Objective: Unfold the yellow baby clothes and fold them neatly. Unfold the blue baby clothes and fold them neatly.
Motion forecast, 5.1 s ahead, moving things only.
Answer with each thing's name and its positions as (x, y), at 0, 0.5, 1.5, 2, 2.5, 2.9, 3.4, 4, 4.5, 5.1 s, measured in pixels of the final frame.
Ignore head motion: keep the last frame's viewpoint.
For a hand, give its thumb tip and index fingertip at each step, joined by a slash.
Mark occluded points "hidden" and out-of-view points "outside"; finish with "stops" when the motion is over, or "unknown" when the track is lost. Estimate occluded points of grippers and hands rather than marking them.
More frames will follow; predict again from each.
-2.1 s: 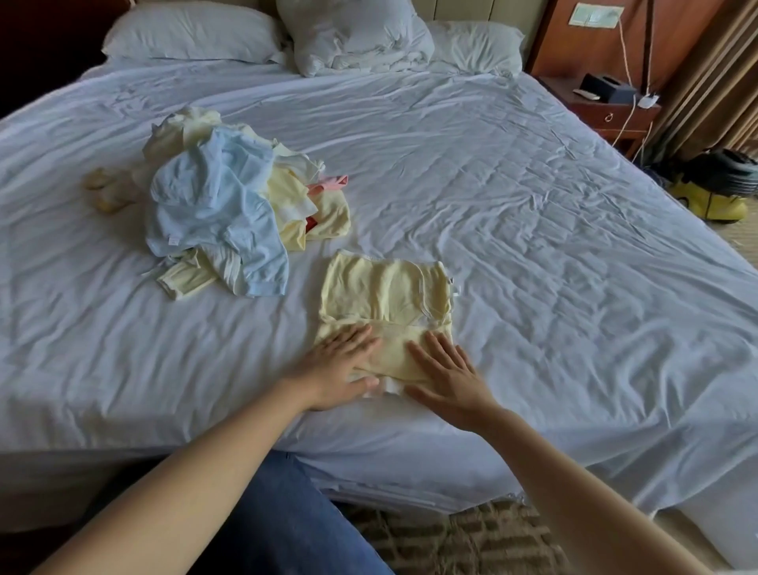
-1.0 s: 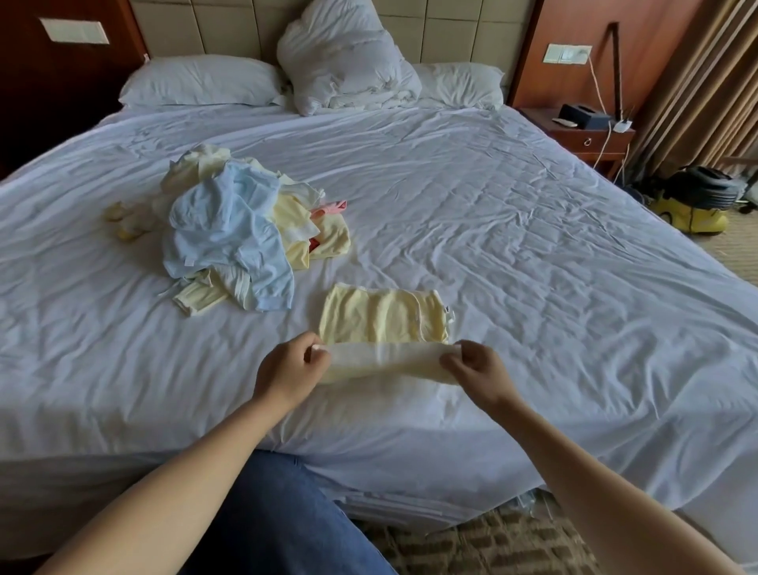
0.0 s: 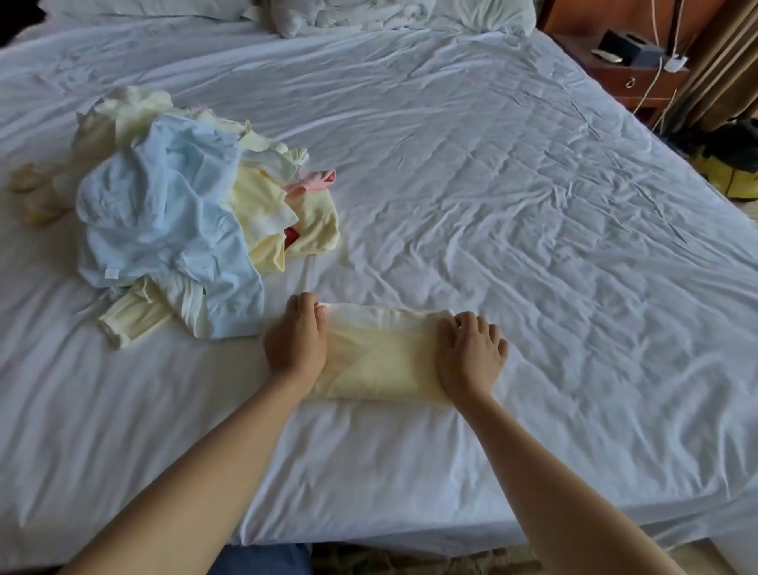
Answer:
pale yellow baby top: (384, 353) (387, 353) (385, 359) (206, 370) outside outside outside outside stops
light blue baby top: (172, 213) (172, 213) (172, 213) (172, 213) (172, 213) (172, 213) (172, 213) (172, 213) (172, 213) (201, 233)
left hand: (317, 308)/(311, 313) (376, 367)/(367, 329) (323, 339)/(335, 321) (91, 356)/(105, 320) outside outside outside outside outside (119, 234)/(107, 188)
right hand: (450, 322)/(454, 328) (405, 365)/(408, 326) (446, 354)/(425, 328) (301, 350)/(269, 312) outside outside outside outside outside (156, 184)/(178, 184)

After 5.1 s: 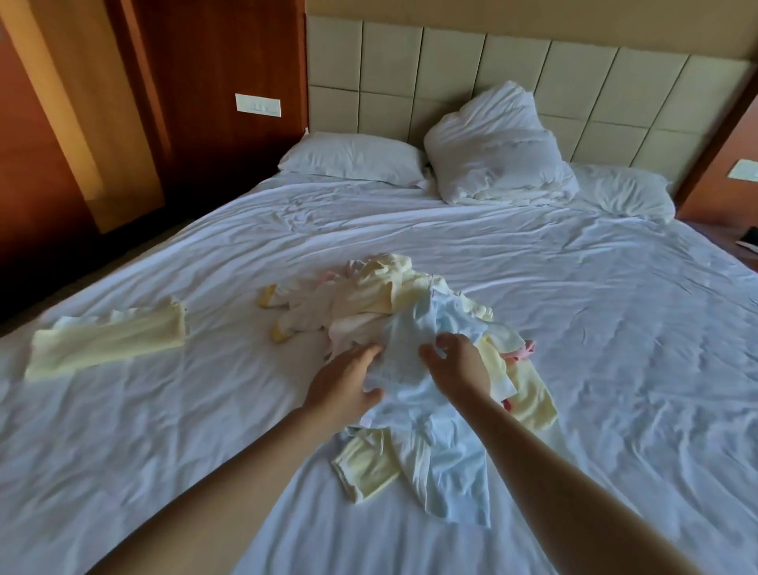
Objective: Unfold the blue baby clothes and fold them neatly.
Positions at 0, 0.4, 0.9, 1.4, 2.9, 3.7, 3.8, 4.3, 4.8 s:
light blue baby top: (424, 385) (451, 410) (638, 568) (600, 550) outside outside outside outside outside
left hand: (383, 385)/(380, 341) (443, 395)/(439, 372) (664, 484)/(608, 431) (533, 469)/(585, 472) outside (486, 516)/(497, 517) (471, 493)/(488, 493) outside outside
right hand: (423, 346)/(432, 345) (474, 341)/(472, 359) (676, 414)/(629, 427) (712, 507)/(691, 495) outside outside outside outside outside

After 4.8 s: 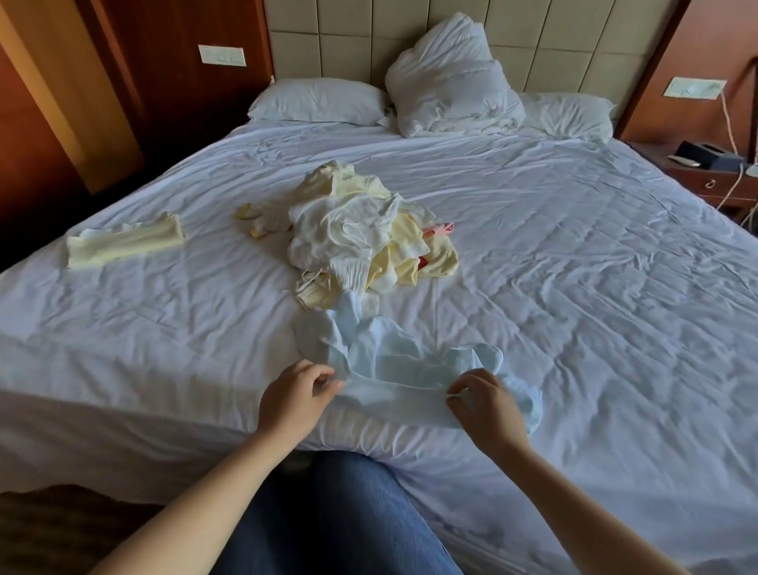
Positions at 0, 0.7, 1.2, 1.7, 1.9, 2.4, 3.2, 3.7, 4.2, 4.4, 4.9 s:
light blue baby top: (403, 373) (405, 368) (406, 368) (427, 338) (435, 325) (503, 325) (474, 291) (457, 349) (461, 339) stops
left hand: (341, 382)/(334, 373) (364, 386)/(349, 383) (360, 377)/(355, 376) (363, 284)/(356, 289) (387, 254)/(377, 259) (445, 211)/(434, 221) (430, 303)/(426, 305) (394, 377)/(389, 380) (478, 373)/(472, 370) (495, 370)/(493, 352) (490, 361)/(480, 346)
right hand: (451, 398)/(448, 398) (451, 399)/(447, 399) (450, 397)/(449, 401) (480, 317)/(479, 325) (517, 284)/(514, 289) (608, 247)/(607, 255) (543, 329)/(542, 327) (516, 416)/(508, 410) (563, 390)/(542, 379) (564, 392)/(533, 365) (576, 381)/(567, 373)

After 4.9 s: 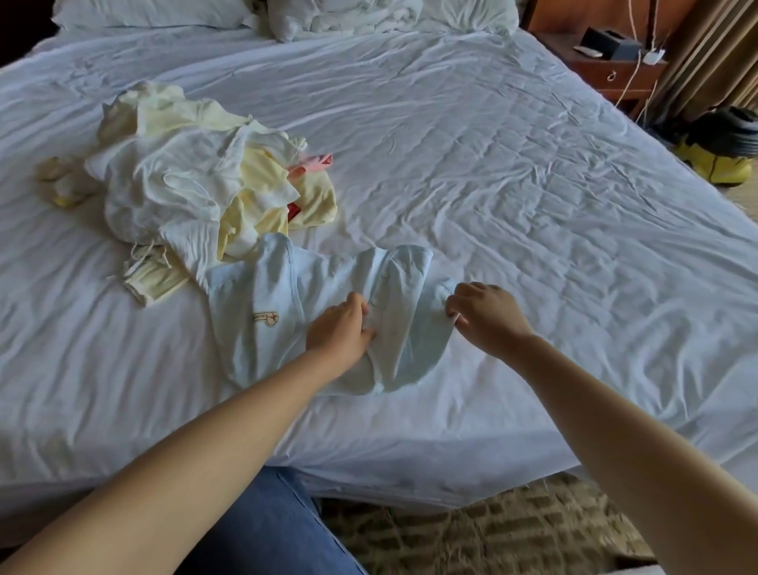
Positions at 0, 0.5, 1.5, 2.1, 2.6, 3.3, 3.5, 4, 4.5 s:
light blue baby top: (332, 308) (336, 305) (342, 313) (331, 322) (330, 324) (330, 324) (325, 329) (319, 327) (338, 323)
left hand: (373, 324)/(361, 308) (374, 325)/(352, 312) (375, 330)/(359, 330) (337, 345)/(318, 344) (366, 343)/(352, 298) (295, 356)/(281, 344) (281, 350)/(278, 341) (249, 318)/(251, 316) (306, 352)/(303, 349)
right hand: (466, 327)/(455, 321) (487, 353)/(479, 353) (394, 277)/(392, 281) (343, 283)/(324, 269) (372, 298)/(374, 266) (304, 274)/(282, 257) (310, 278)/(278, 262) (284, 258)/(269, 255) (354, 284)/(338, 270)

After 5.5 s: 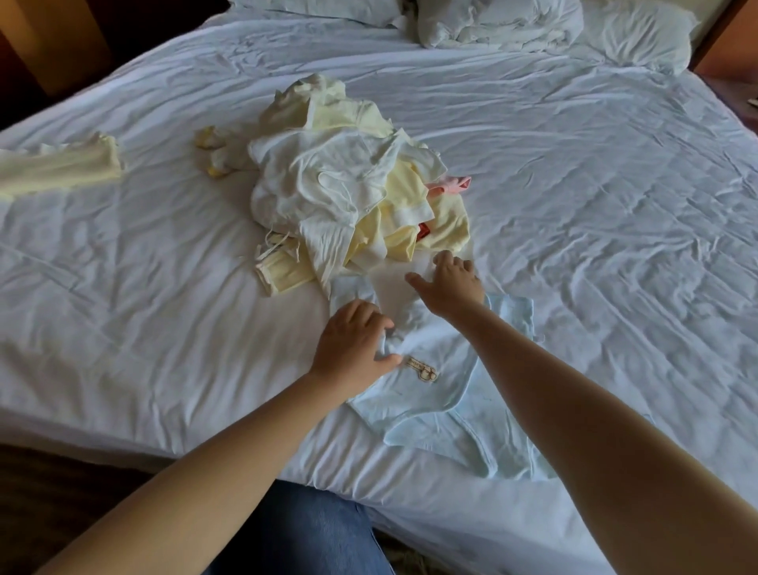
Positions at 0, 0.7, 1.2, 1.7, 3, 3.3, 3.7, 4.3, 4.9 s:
light blue baby top: (441, 373) (433, 368) (437, 370) (443, 364) (441, 369) (441, 369) (436, 365) (433, 376) (460, 376)
left hand: (397, 361)/(383, 332) (386, 335)/(373, 318) (419, 431)/(400, 405) (410, 401)/(411, 403) (353, 367)/(360, 353) (352, 381)/(356, 368) (351, 378)/(354, 364) (347, 381)/(335, 371) (397, 419)/(390, 414)
right hand: (410, 272)/(439, 260) (432, 262)/(425, 259) (462, 335)/(444, 326) (480, 333)/(462, 311) (404, 336)/(406, 304) (350, 294)/(344, 283) (345, 301)/(347, 289) (383, 303)/(373, 295) (510, 417)/(475, 413)

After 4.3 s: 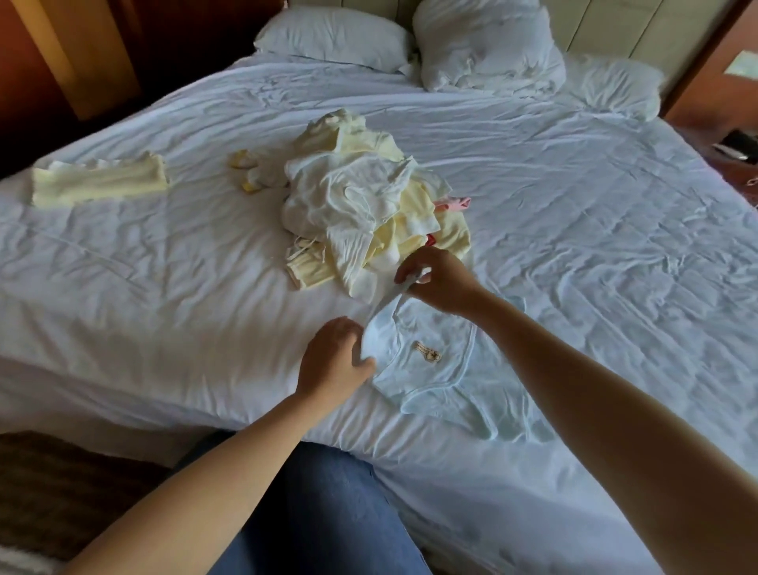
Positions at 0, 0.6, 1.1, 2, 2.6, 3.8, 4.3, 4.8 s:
light blue baby top: (444, 356) (467, 357) (466, 353) (466, 353) (478, 356) (459, 351) stops
left hand: (370, 358)/(360, 350) (413, 390)/(407, 386) (427, 375)/(419, 333) (569, 432)/(561, 387) (588, 382)/(590, 367) (440, 387)/(446, 346) (400, 415)/(414, 367) (399, 411)/(404, 381)
right hand: (404, 289)/(397, 282) (509, 392)/(480, 388) (463, 390)/(464, 353) (607, 409)/(596, 383) (608, 377)/(610, 378) (479, 412)/(481, 366) (496, 442)/(488, 401) (516, 415)/(499, 399)

